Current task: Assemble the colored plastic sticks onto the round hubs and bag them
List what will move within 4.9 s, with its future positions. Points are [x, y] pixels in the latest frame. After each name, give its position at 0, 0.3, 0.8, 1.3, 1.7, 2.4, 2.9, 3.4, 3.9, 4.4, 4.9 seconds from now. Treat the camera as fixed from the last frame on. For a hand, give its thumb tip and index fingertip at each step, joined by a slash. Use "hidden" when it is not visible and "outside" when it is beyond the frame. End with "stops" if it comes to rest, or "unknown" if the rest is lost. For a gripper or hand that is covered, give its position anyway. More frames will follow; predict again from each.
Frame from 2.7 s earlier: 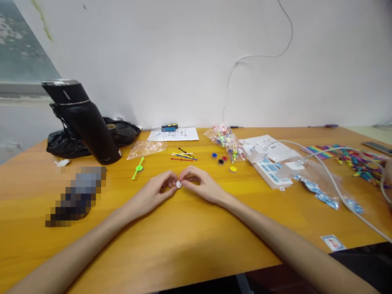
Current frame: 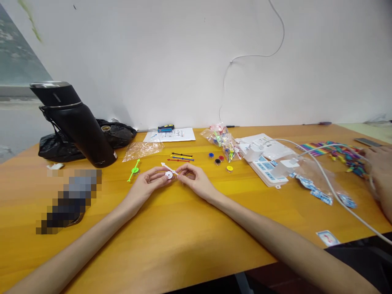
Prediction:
white round hub: [169, 175] [171, 177] [171, 176] [171, 176] [173, 176] [171, 178] [172, 180] [172, 178] [163, 169] [165, 174] [151, 164]
white plastic stick: [170, 169] [169, 180] [170, 178] [170, 178] [171, 178] [169, 179] [170, 180] [170, 178] [162, 168] [166, 174] [151, 165]
left hand: [170, 177]/[171, 171] [173, 181]/[173, 174] [172, 180]/[175, 173] [174, 181]/[176, 173] [173, 181]/[176, 174] [173, 181]/[175, 175] [173, 182]/[177, 176] [174, 182]/[176, 176] [165, 170]/[168, 164] [170, 176]/[173, 174] [152, 165]/[154, 166]
right hand: [177, 176]/[175, 174] [173, 182]/[175, 182] [175, 178]/[176, 181] [174, 179]/[177, 181] [174, 178]/[177, 181] [172, 181]/[175, 178] [172, 184]/[170, 182] [172, 181]/[171, 179] [172, 183]/[172, 190] [176, 174]/[177, 179] [169, 189]/[172, 194]

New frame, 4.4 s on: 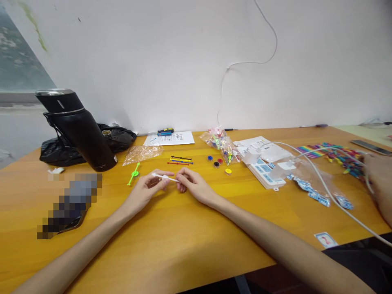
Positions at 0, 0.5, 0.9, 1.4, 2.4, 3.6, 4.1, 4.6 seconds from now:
white round hub: [165, 177] [151, 167] hidden hidden hidden [127, 174] stops
white plastic stick: [165, 177] [151, 168] [116, 160] hidden hidden [125, 174] stops
black round hub: [216, 164] [216, 164] [216, 164] [216, 164] [216, 164] [171, 185] stops
black plastic stick: [181, 158] [181, 158] [181, 158] [181, 158] [181, 158] [181, 158] [181, 158] [190, 164]
left hand: [169, 179]/[172, 177] [152, 168]/[153, 169] [129, 167]/[127, 174] [135, 169]/[131, 174] [138, 168]/[139, 168] [173, 190]/[175, 181] [174, 190]/[175, 186] [174, 189]/[175, 186]
right hand: [175, 177]/[176, 182] [169, 192]/[171, 197] [169, 193]/[171, 197] [170, 193]/[172, 197] [187, 175]/[184, 177] [177, 185]/[176, 178] [191, 168]/[188, 159] [201, 164]/[199, 166]

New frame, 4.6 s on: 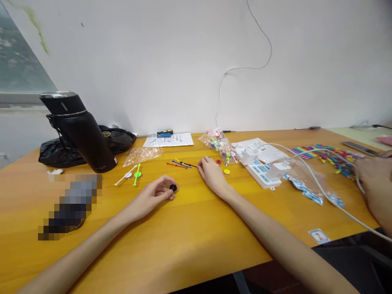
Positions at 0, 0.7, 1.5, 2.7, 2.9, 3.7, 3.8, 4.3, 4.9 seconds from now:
black round hub: [173, 188] [173, 187] [171, 185] [172, 181] [172, 182] [169, 178] [164, 174] stops
black plastic stick: [190, 165] [193, 163] [168, 184] [171, 181] [171, 182] [167, 177] [164, 175] stops
left hand: [175, 190]/[176, 187] [174, 188]/[176, 186] [172, 187]/[174, 184] [173, 185]/[172, 180] [174, 185]/[172, 183] [169, 178]/[169, 176] [164, 173]/[165, 172] [162, 172]/[166, 172] [166, 176]/[166, 170]
right hand: [200, 165]/[199, 167] [201, 166]/[200, 168] [176, 187]/[177, 193] [172, 183]/[177, 183] [172, 186]/[176, 183] [174, 183]/[176, 187] [174, 184]/[175, 191] [173, 188]/[174, 196] [172, 189]/[174, 196]

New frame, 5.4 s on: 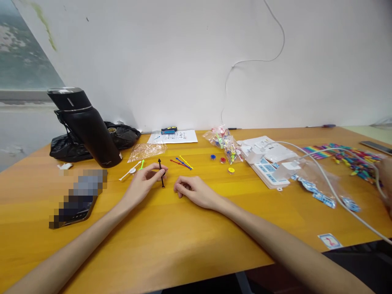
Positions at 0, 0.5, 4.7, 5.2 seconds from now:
black round hub: [162, 171] [144, 171] [143, 174] [143, 174]
black plastic stick: [162, 172] [147, 170] [141, 174] [141, 174]
left hand: [166, 171]/[167, 169] [152, 170]/[150, 171] [87, 200]/[70, 186] [168, 175]/[170, 165]

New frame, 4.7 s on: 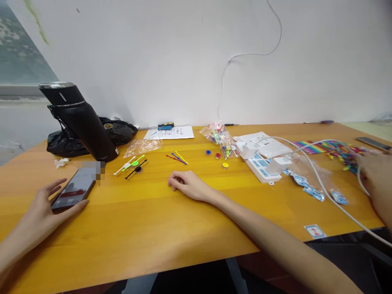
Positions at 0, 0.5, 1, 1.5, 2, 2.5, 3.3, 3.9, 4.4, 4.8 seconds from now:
blue round hub: [208, 153] [208, 153] [206, 151] [206, 152] [172, 172] [174, 174] [174, 173] [169, 168] stops
blue plastic stick: [179, 158] [179, 158] [179, 158] [179, 158] [179, 158] [182, 160] [181, 164] [170, 169] stops
left hand: [84, 193]/[66, 180] [162, 169]/[164, 160] [169, 178]/[174, 169] [169, 177]/[174, 169] [175, 176]/[176, 170] [176, 178]/[176, 174] [176, 176]/[176, 173] [173, 171]/[173, 167] stops
right hand: [170, 182]/[171, 187] [170, 181]/[170, 187] [207, 154]/[204, 154] [209, 154]/[207, 152] [176, 176]/[175, 171] [188, 165]/[187, 165] [190, 164]/[189, 165] [174, 171]/[174, 171] stops

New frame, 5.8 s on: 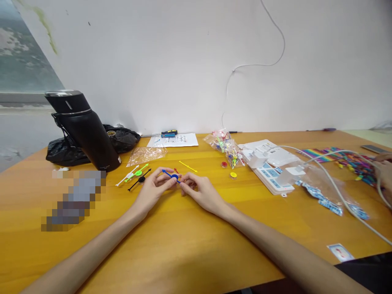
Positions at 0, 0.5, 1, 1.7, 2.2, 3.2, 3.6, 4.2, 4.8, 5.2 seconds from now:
blue round hub: [175, 177] [164, 170] [120, 190] [119, 192] stops
blue plastic stick: [173, 177] [164, 170] [119, 192] stops
red round hub: [224, 164] [224, 164] [224, 164] [224, 164] [206, 167] [172, 173] [174, 174] [179, 182] stops
red plastic stick: [176, 171] [176, 171] [176, 171] [176, 171] [176, 171] [182, 177] [181, 180] [177, 180] [180, 179] [179, 183]
left hand: [177, 178]/[174, 173] [167, 168]/[170, 165] [129, 189]/[128, 184] [153, 176]/[154, 176] [168, 184]/[171, 184] [175, 178]/[172, 174] [177, 179]/[175, 174] [185, 189]/[185, 183] [181, 183]/[182, 175] [183, 186]/[187, 180]
right hand: [180, 185]/[180, 187] [177, 193]/[177, 197] [178, 194]/[177, 198] [178, 194]/[177, 198] [210, 167]/[209, 162] [187, 184]/[186, 185] [188, 182]/[188, 183] [183, 184]/[181, 185] [183, 183]/[182, 182] [182, 187]/[181, 186]

